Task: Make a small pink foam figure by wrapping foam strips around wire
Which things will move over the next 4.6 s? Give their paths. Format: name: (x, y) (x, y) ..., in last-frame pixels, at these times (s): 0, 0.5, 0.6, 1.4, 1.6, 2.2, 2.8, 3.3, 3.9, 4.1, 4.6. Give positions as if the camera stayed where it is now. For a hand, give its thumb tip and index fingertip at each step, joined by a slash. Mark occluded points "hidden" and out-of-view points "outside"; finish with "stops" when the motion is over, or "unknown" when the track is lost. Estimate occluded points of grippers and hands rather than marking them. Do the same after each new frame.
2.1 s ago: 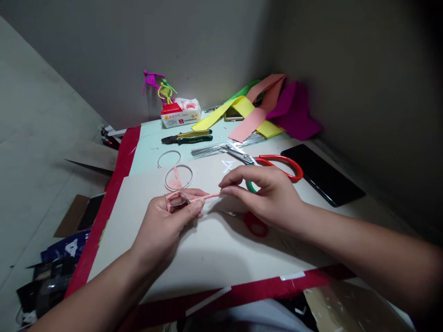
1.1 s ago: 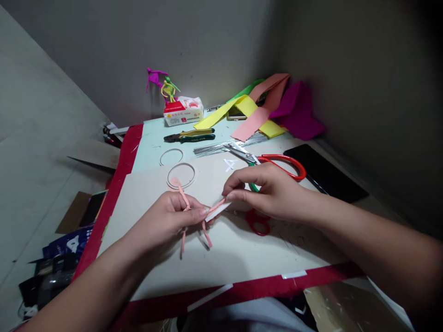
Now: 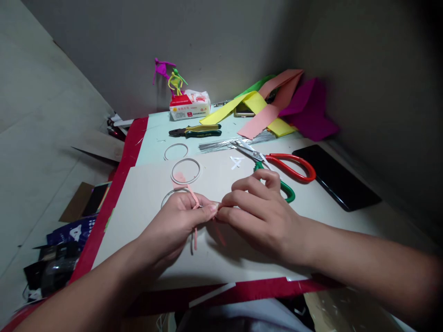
left hand: (225, 210)/(220, 219) (226, 211)/(218, 218) (227, 213)/(217, 219) (224, 209)/(215, 217) (225, 213)/(215, 216) (224, 208)/(218, 219) (221, 204)/(214, 213) (224, 204)/(228, 209) (222, 199)/(229, 204) (220, 201)/(225, 209) (226, 205)/(236, 206)
right hand: (228, 211)/(227, 218) (231, 218)/(226, 223) (233, 218)/(226, 223) (229, 215)/(222, 220) (228, 214)/(224, 220) (231, 211)/(224, 216) (231, 206)/(222, 210) (222, 210)/(225, 209) (228, 206)/(225, 206) (222, 202)/(234, 206) (223, 212)/(228, 209)

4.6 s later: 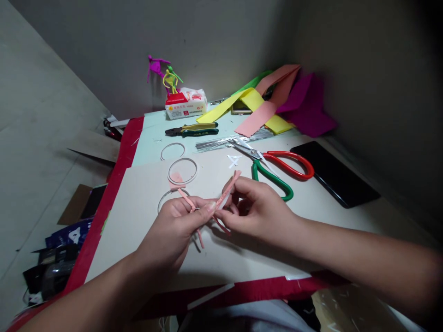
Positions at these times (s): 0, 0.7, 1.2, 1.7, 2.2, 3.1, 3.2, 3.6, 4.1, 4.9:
pink foam-wrapped wire figure: (204, 209) (200, 211) (204, 211) (203, 211) (204, 213) (203, 218) (204, 217) (205, 218) (203, 218) (201, 213)
left hand: (223, 206)/(232, 206) (215, 205)/(220, 213) (216, 206)/(223, 213) (219, 207)/(223, 211) (224, 207)/(226, 207) (220, 211)/(225, 217) (222, 212)/(224, 220) (222, 212)/(230, 219) (220, 213)/(227, 216) (219, 208)/(222, 219)
right hand: (220, 212)/(225, 209) (214, 216)/(217, 220) (218, 211)/(219, 222) (219, 209)/(221, 222) (233, 208)/(231, 217) (243, 181)/(229, 163) (236, 195)/(225, 186) (244, 197)/(232, 195) (253, 184)/(235, 184) (246, 190)/(240, 190)

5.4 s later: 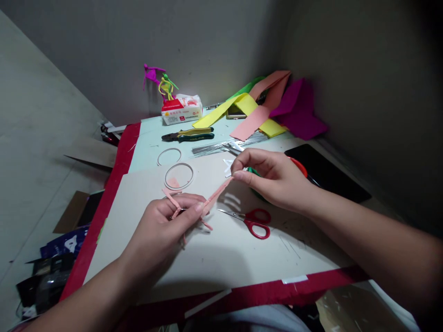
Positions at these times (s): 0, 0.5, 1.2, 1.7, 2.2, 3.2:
left hand: (206, 201)/(212, 215) (212, 209)/(215, 220) (208, 208)/(217, 210) (215, 209)/(220, 208) (220, 221)/(222, 222) (218, 221)/(223, 229)
right hand: (236, 174)/(237, 176) (233, 199)/(226, 202) (229, 192)/(233, 196) (233, 181)/(232, 187) (226, 205)/(222, 208) (222, 205)/(208, 192)

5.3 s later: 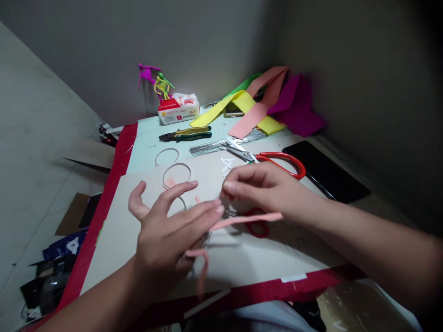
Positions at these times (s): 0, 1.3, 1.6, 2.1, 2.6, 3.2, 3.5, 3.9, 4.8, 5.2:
pink foam-wrapped wire figure: (208, 235) (179, 205) (180, 204) (180, 203) (183, 204) (195, 216) (194, 216) (199, 223) (186, 206) (182, 202)
left hand: (206, 232)/(223, 217) (200, 205)/(202, 221) (199, 205)/(201, 222) (198, 202)/(200, 216) (200, 203)/(209, 210) (203, 204)/(217, 234) (203, 203)/(215, 237) (213, 209)/(214, 248) (209, 208)/(209, 220) (206, 199)/(209, 206)
right hand: (224, 189)/(227, 201) (225, 194)/(218, 188) (222, 191)/(225, 194) (221, 185)/(229, 191) (223, 175)/(229, 186) (218, 213)/(214, 216) (215, 214)/(211, 221) (215, 225)/(216, 232) (219, 192)/(220, 196) (218, 191)/(225, 196)

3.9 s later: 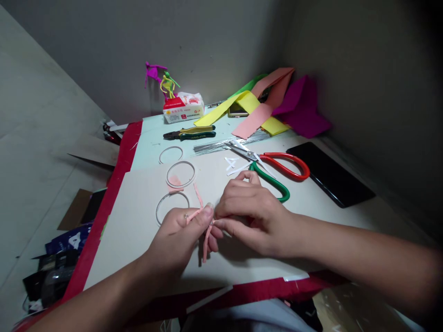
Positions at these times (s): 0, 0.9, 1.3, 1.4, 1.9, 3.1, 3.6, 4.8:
pink foam-wrapped wire figure: (204, 219) (192, 202) (187, 197) (187, 198) (174, 193) (166, 192) (170, 195) (169, 197)
small red-handled scissors: (253, 219) (253, 219) (253, 219) (253, 219) (249, 221) (222, 203) (225, 201) (226, 204)
left hand: (218, 205)/(218, 244) (214, 204)/(214, 217) (212, 196)/(214, 203) (211, 195)/(213, 204) (193, 189)/(200, 192) (185, 190)/(189, 202) (188, 194)/(188, 214) (188, 195)/(196, 201)
right hand: (220, 220)/(221, 228) (224, 189)/(225, 194) (223, 188)/(230, 193) (222, 187)/(230, 192) (259, 212)/(261, 217) (212, 217)/(232, 220) (214, 216)/(237, 218) (215, 220)/(240, 225)

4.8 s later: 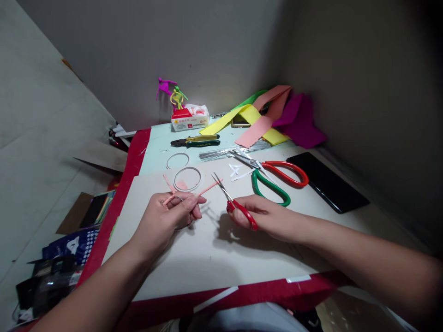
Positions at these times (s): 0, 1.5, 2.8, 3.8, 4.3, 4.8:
pink foam-wrapped wire figure: (181, 198) (168, 190) (172, 199) (176, 199) (182, 205) (181, 205)
small red-handled scissors: (234, 206) hidden hidden (254, 223) stops
left hand: (199, 197)/(205, 203) (181, 184)/(189, 187) (189, 197)/(208, 204) (185, 184)/(201, 199) (188, 189)/(189, 226) (185, 190)/(194, 223)

